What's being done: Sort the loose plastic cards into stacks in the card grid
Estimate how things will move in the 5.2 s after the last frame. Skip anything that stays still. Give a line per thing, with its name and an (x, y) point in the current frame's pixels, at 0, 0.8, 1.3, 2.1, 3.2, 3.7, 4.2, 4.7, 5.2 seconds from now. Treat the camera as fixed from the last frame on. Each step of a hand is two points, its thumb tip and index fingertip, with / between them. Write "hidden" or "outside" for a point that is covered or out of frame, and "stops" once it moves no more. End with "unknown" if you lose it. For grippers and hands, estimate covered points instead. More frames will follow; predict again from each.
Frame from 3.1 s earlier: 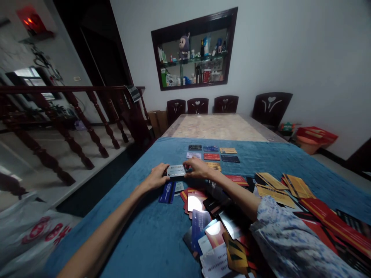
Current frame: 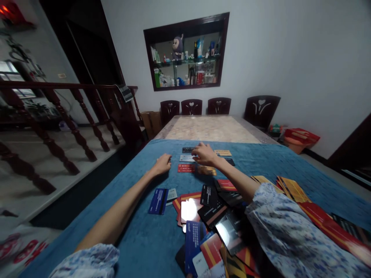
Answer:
dark blue card: (158, 201) (158, 201) (162, 198) (165, 196) (162, 196) (164, 185) (164, 183) stops
left hand: (169, 163)/(172, 158) (158, 185)/(159, 181) (168, 207)/(160, 200) (159, 206)/(166, 197) (151, 196)/(156, 198) (154, 189)/(162, 185) (156, 188)/(160, 178) (157, 187)/(161, 176) (157, 191)/(161, 175)
right hand: (194, 158)/(192, 158) (174, 186)/(170, 185) (170, 196)/(164, 194) (172, 197)/(166, 191) (171, 190)/(168, 191) (176, 184)/(169, 176) (178, 184)/(171, 176) (175, 188)/(171, 172) (176, 187)/(171, 172)

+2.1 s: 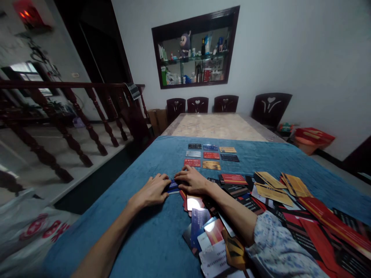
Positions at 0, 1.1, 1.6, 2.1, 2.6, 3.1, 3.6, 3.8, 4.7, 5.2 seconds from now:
dark blue card: (172, 186) (170, 186) (171, 177) (171, 175) (172, 174) (173, 173) (174, 175) (174, 174) (195, 159) (207, 149)
left hand: (167, 194)/(173, 188) (160, 185)/(165, 188) (163, 179)/(169, 176) (164, 180)/(167, 170) (165, 179)/(168, 169) (165, 182)/(168, 168) (167, 181)/(170, 170) (167, 181)/(171, 170) (188, 166)/(190, 158) (200, 155)/(200, 149)
right hand: (178, 187)/(173, 182) (178, 181)/(175, 182) (182, 176)/(175, 169) (184, 177)/(177, 169) (182, 180)/(178, 166) (182, 179)/(178, 166) (182, 181)/(180, 169) (183, 180)/(182, 170) (202, 167)/(203, 160) (214, 156)/(213, 151)

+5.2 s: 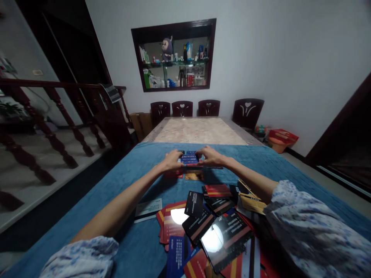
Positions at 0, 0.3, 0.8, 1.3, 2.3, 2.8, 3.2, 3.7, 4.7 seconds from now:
dark blue card: (190, 158) (194, 154) stops
left hand: (183, 165)/(183, 158) (187, 159)/(187, 154) (188, 157)/(188, 153) (187, 158)/(188, 156) (187, 158)/(187, 156) (188, 156)/(190, 151) (187, 160)/(188, 155) (184, 176)/(186, 171) (193, 210)/(190, 210)
right hand: (198, 165)/(196, 160) (201, 159)/(199, 154) (201, 157)/(200, 153) (202, 158)/(200, 154) (203, 157)/(201, 155) (202, 156)/(200, 152) (202, 155)/(201, 156) (199, 170)/(199, 171) (203, 197)/(193, 195)

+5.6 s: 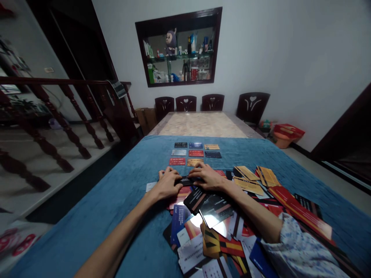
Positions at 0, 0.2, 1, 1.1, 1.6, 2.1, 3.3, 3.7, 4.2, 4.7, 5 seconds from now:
black card with white text: (186, 181) (186, 180) (184, 174) (184, 173) (184, 173) (184, 172) (185, 171) (185, 171) (181, 161) (180, 149) (179, 145)
left hand: (181, 185)/(184, 183) (181, 182)/(184, 184) (173, 174)/(181, 173) (173, 175)/(181, 171) (172, 174)/(179, 171) (173, 176)/(180, 168) (177, 178)/(180, 166) (177, 177)/(181, 167) (174, 167)/(179, 160) (173, 155)/(177, 149) (174, 150)/(177, 145)
right hand: (193, 184)/(187, 179) (192, 182)/(186, 179) (194, 171)/(191, 172) (195, 172)/(191, 171) (197, 173)/(190, 167) (195, 178)/(189, 166) (195, 177)/(189, 163) (194, 177)/(189, 164) (189, 168)/(188, 159) (187, 155)/(186, 149) (187, 151)/(186, 145)

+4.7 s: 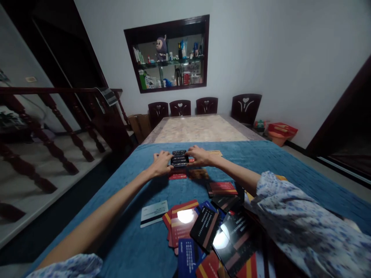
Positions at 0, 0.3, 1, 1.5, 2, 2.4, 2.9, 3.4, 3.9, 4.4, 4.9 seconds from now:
black card with white text: (180, 161) (178, 155) stops
left hand: (171, 167)/(176, 159) (172, 161)/(175, 154) (173, 157)/(175, 152) (173, 158)/(176, 154) (173, 158)/(175, 154) (172, 159)/(174, 153) (166, 160)/(168, 157) (157, 177)/(159, 179) (152, 199)/(154, 200) (147, 223)/(151, 210) (145, 222)/(150, 213)
right hand: (188, 166)/(186, 159) (187, 161)/(185, 154) (187, 156)/(185, 152) (188, 156)/(186, 153) (188, 156)/(186, 154) (189, 157)/(186, 153) (186, 156)/(184, 157) (178, 176)/(177, 178) (169, 198)/(167, 199) (162, 222)/(165, 209) (160, 225)/(162, 208)

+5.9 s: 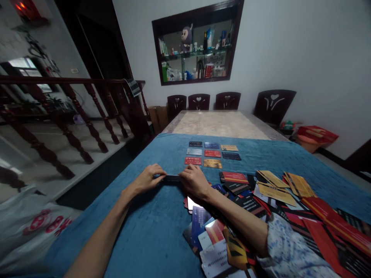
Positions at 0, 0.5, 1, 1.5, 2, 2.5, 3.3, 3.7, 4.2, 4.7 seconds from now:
pale gray-blue card with magnetic stripe: (172, 178) (174, 174) (176, 174) (176, 174) (176, 173) (176, 173) (183, 165) (189, 157) (193, 151) (194, 150)
left hand: (165, 176)/(168, 179) (166, 175)/(172, 171) (167, 180)/(173, 171) (169, 179)/(174, 168) (169, 179)/(172, 166) (168, 180)/(172, 168) (175, 170)/(179, 161) (181, 162)/(186, 155) (186, 155)/(189, 151) (187, 155)/(189, 153)
right hand: (180, 178)/(178, 180) (184, 175)/(180, 170) (188, 178)/(182, 169) (186, 178)/(182, 168) (185, 178)/(183, 166) (184, 180)/(183, 169) (190, 171)/(189, 163) (196, 164)/(197, 160) (200, 156)/(200, 153) (201, 155)/(200, 153)

